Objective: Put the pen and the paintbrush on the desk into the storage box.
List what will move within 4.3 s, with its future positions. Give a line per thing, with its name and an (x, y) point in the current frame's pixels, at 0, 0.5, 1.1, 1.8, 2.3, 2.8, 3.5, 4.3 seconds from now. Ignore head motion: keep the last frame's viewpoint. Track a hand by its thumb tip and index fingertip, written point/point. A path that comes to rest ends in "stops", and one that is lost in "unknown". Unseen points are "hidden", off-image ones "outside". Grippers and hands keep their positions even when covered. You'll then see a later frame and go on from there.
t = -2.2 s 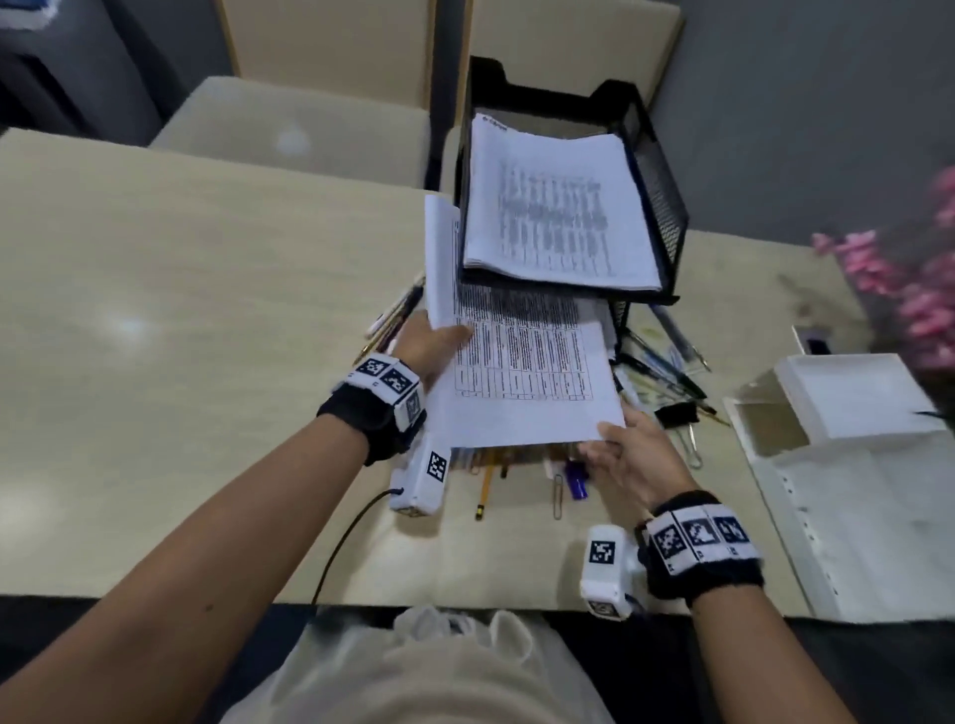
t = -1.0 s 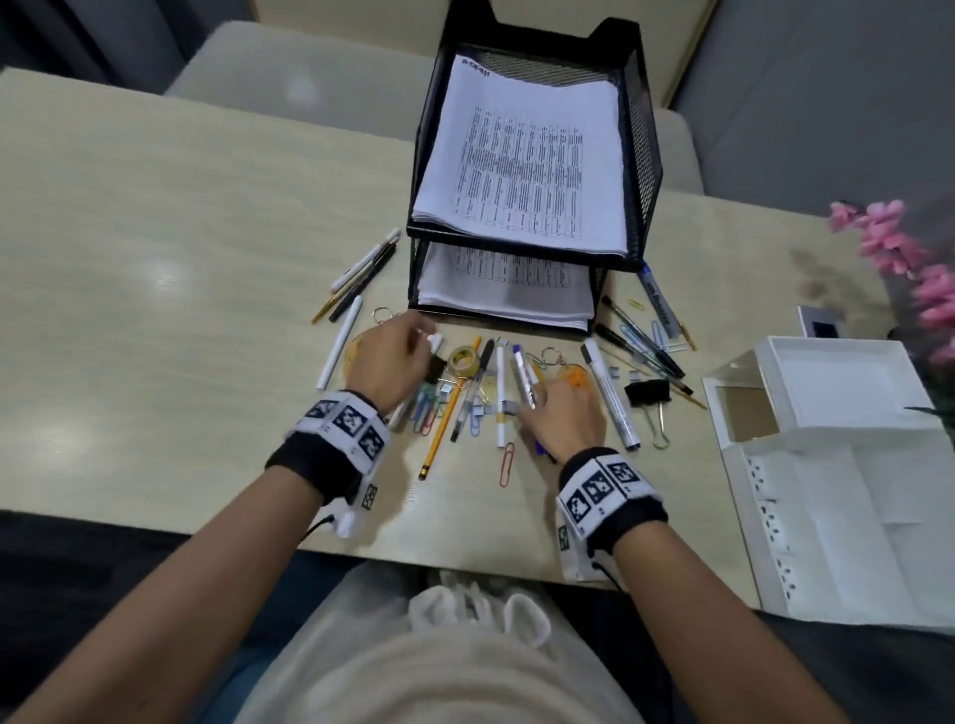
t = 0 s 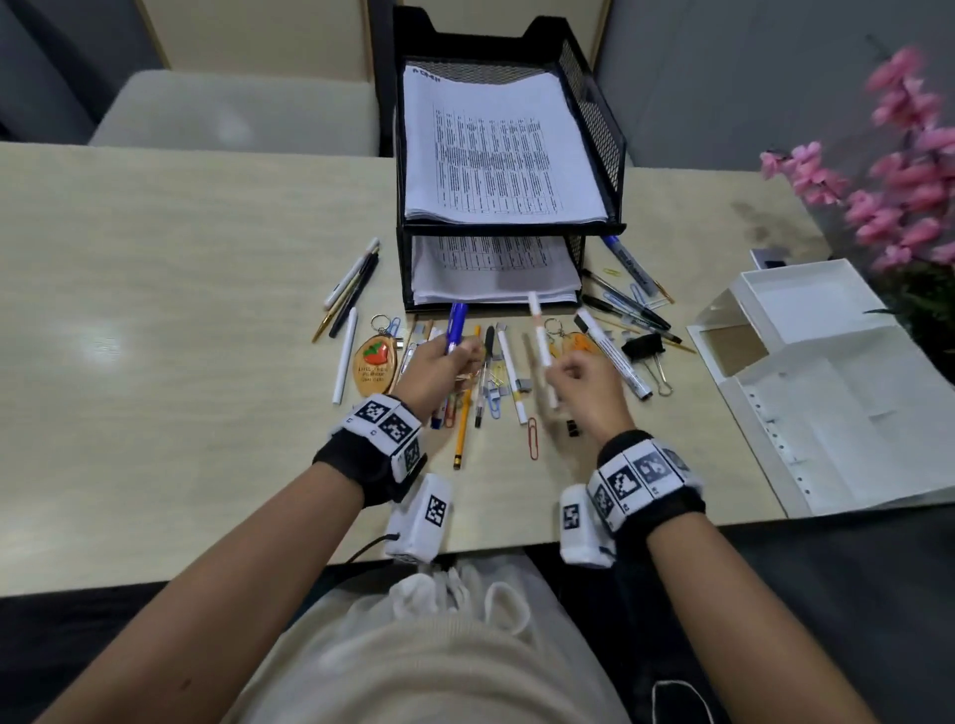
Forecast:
blue-capped marker: (452, 336) (436, 319) (412, 321) (654, 283) (928, 302) (886, 329) (868, 354) (868, 354)
white pen with pale cap: (543, 351) (446, 349) hidden hidden hidden hidden hidden hidden
yellow pencil: (563, 369) (563, 369) (439, 363) (639, 339) (911, 363) (900, 358) (886, 351) (886, 351)
slim white pen: (512, 375) (512, 375) (513, 375) (727, 342) outside (875, 378) (878, 370) (878, 370)
black pen: (625, 299) (625, 299) (625, 299) (625, 299) (625, 299) (625, 299) (625, 299) (581, 283)
blue-capped ballpoint pen: (630, 264) (630, 264) (630, 264) (630, 264) (630, 264) (630, 264) (630, 264) (622, 247)
left hand: (469, 341)/(484, 346) (458, 322)/(468, 324) (436, 316)/(440, 321) (686, 286)/(684, 314) outside/(934, 341) (892, 348)/(875, 323) (574, 307)/(587, 314) (614, 282)/(618, 296)
right hand: (546, 371)/(539, 378) (597, 395)/(592, 392) (498, 356)/(505, 369) (756, 350)/(734, 336) outside (923, 371)/(909, 343) (661, 303)/(656, 299) (645, 248)/(637, 253)

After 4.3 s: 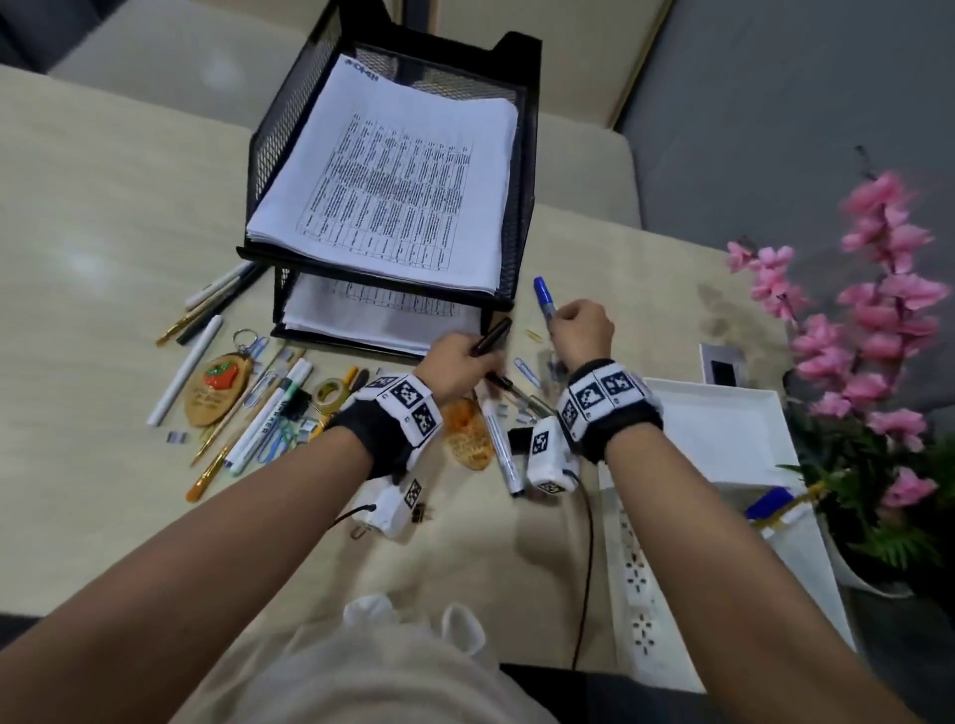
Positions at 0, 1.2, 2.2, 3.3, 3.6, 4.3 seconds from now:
black pen: (489, 337) (455, 349) (442, 377) (805, 533) (809, 479) (764, 496)
blue-capped ballpoint pen: (548, 306) (451, 340) (440, 369) (831, 531) (826, 484) (779, 502)
thin wooden paintbrush: hidden (557, 327) (467, 356) (930, 622) (906, 671) (852, 703)
left hand: (502, 352)/(505, 368) (469, 358)/(468, 354) (460, 389)/(456, 392) (851, 573)/(808, 572) (841, 508)/(820, 513) (637, 439)/(631, 425)
right hand: (558, 318)/(553, 320) (567, 363)/(576, 369) (557, 423)/(552, 424) outside outside (718, 512)/(712, 498)

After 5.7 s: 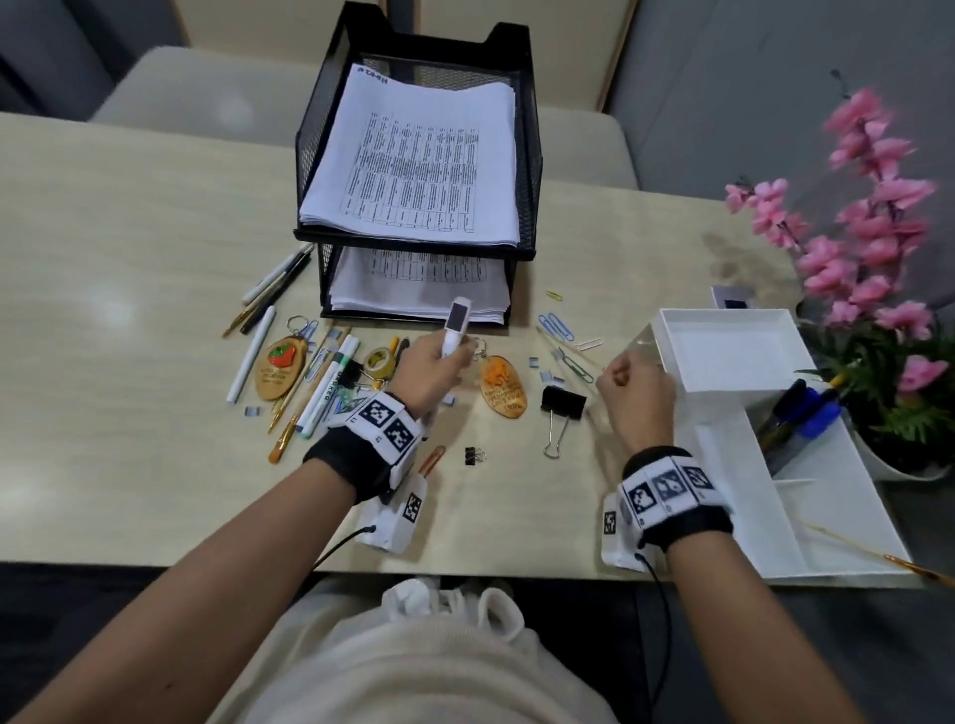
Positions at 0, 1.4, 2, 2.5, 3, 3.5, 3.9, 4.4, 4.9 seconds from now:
white marker with black tip: (454, 331) (309, 382) (292, 390) (585, 352) (747, 407) (882, 410) (812, 421) (816, 413) hidden
thin wooden paintbrush: (575, 352) (339, 383) (313, 353) (618, 339) (797, 416) outside (877, 543) (925, 580) hidden
yellow pencil: (364, 418) (364, 418) (394, 396) (840, 402) (825, 426) (819, 412) (814, 402) stops
left hand: (474, 340)/(479, 345) (333, 347)/(347, 351) (332, 370)/(326, 374) (620, 354)/(626, 370) (759, 432)/(755, 436) (918, 421)/(850, 433) (808, 452)/(792, 423) (757, 405)/(740, 379) (289, 384)/(296, 395)
right hand: (611, 373)/(610, 374) (339, 364)/(324, 395) (382, 434)/(387, 440) (785, 409)/(785, 417) (862, 414)/(838, 424) outside (932, 543)/(924, 525) (838, 427)/(829, 408) (353, 392)/(354, 410)

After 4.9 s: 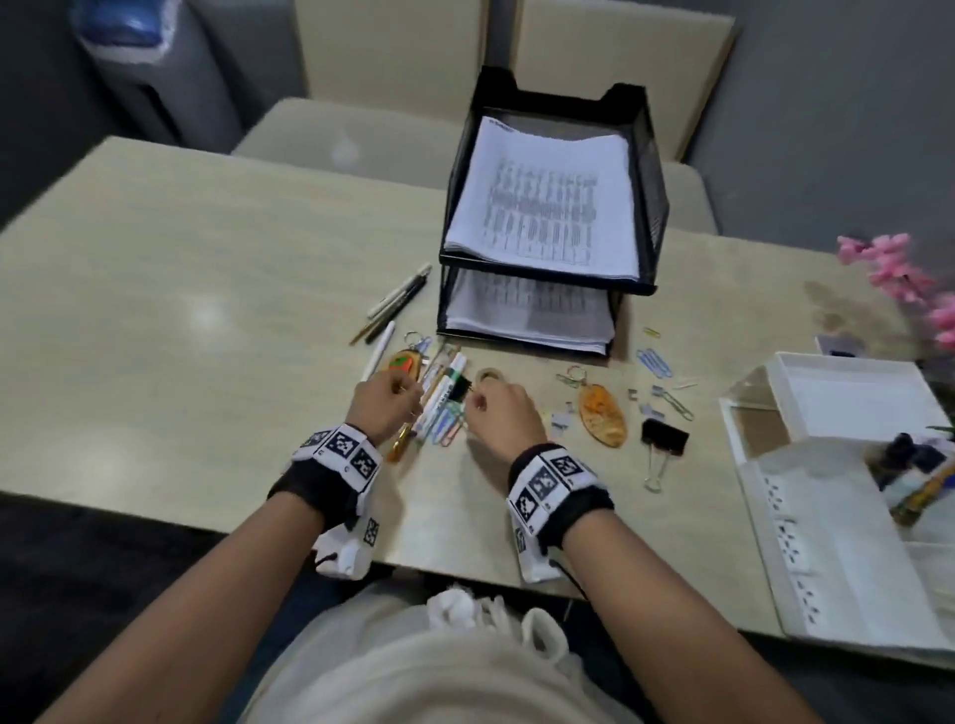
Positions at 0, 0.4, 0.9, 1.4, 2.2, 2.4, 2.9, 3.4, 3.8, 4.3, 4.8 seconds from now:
white marker with green band: (442, 396) (442, 396) (451, 385) (413, 369) (347, 342) (365, 342) (440, 347) (361, 353) (494, 364) (853, 464) outside
white pen with blue end: (428, 399) (428, 399) (428, 399) (431, 384) (356, 356) (374, 331) (373, 331) (372, 331) (512, 361) (728, 406) outside
wide golden paintbrush: (419, 406) (419, 406) (419, 406) (419, 406) (419, 402) (452, 415) (464, 342) (402, 324) (544, 346) outside outside
thin wooden paintbrush: (409, 392) (409, 392) (409, 392) (409, 392) (409, 392) (409, 392) (414, 382) (419, 372) (596, 404) outside outside
left hand: (412, 392)/(420, 401) (372, 390)/(376, 398) (396, 399)/(396, 409) (359, 328)/(357, 341) (363, 327)/(364, 336) (382, 350)/(388, 354) (442, 358)/(450, 369) (372, 349)/(380, 352) (511, 366)/(509, 382) (887, 480)/(864, 500) outside
right hand: (471, 404)/(473, 421) (448, 404)/(453, 415) (451, 412)/(457, 415) (433, 389)/(430, 396) (413, 398)/(428, 404) (442, 426)/(451, 434) (467, 331)/(467, 330) (409, 400)/(426, 397) (583, 396)/(575, 393) outside outside

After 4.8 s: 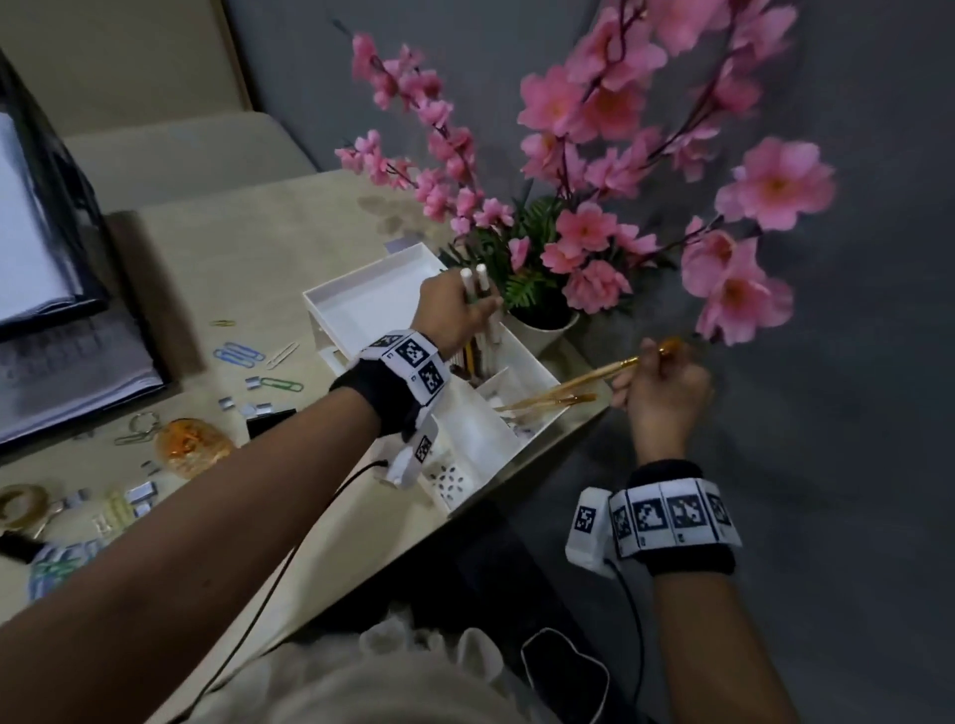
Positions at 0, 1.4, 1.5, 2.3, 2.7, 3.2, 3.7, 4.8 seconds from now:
left hand: (498, 298)/(491, 303) outside outside outside outside outside outside outside
right hand: (653, 337)/(626, 366) outside outside outside outside outside outside outside

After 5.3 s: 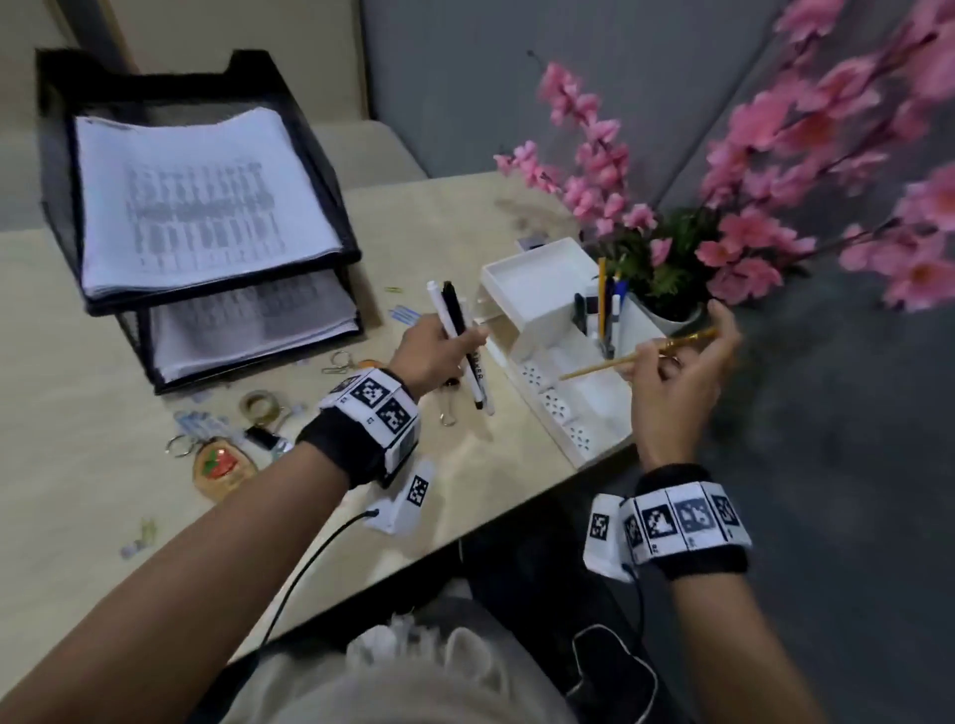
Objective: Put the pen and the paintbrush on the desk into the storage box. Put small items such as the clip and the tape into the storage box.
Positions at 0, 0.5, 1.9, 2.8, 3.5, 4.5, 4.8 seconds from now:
long white pen: (454, 340) (610, 301) hidden hidden hidden hidden hidden
slim black pen: (463, 340) (626, 298) hidden hidden hidden hidden hidden
white pen with clip: (475, 366) (628, 292) hidden hidden hidden hidden hidden
thin paintbrush with gold ferrule: (642, 355) (697, 372) hidden (693, 379) stops
large black binder clip: (444, 376) (444, 376) (444, 376) (458, 380) (573, 335) (571, 349) (570, 354)
orange oval keychain: (385, 385) (385, 385) (385, 385) (393, 389) (478, 316) (524, 293) (534, 296)
small black binder clip: (383, 457) (383, 457) (383, 457) (383, 457) hidden hidden (430, 376)
left hand: (488, 328)/(483, 344) (639, 310)/(624, 310) (599, 309)/(604, 292) (381, 399)/(387, 355) (470, 313)/(466, 316) (399, 433)/(390, 429) (444, 375)/(431, 363)
right hand: (652, 346)/(702, 299) (715, 365)/(726, 347) (626, 325)/(631, 281) (452, 398)/(454, 367) (568, 328)/(569, 338) (541, 284)/(523, 267) (490, 309)/(476, 319)

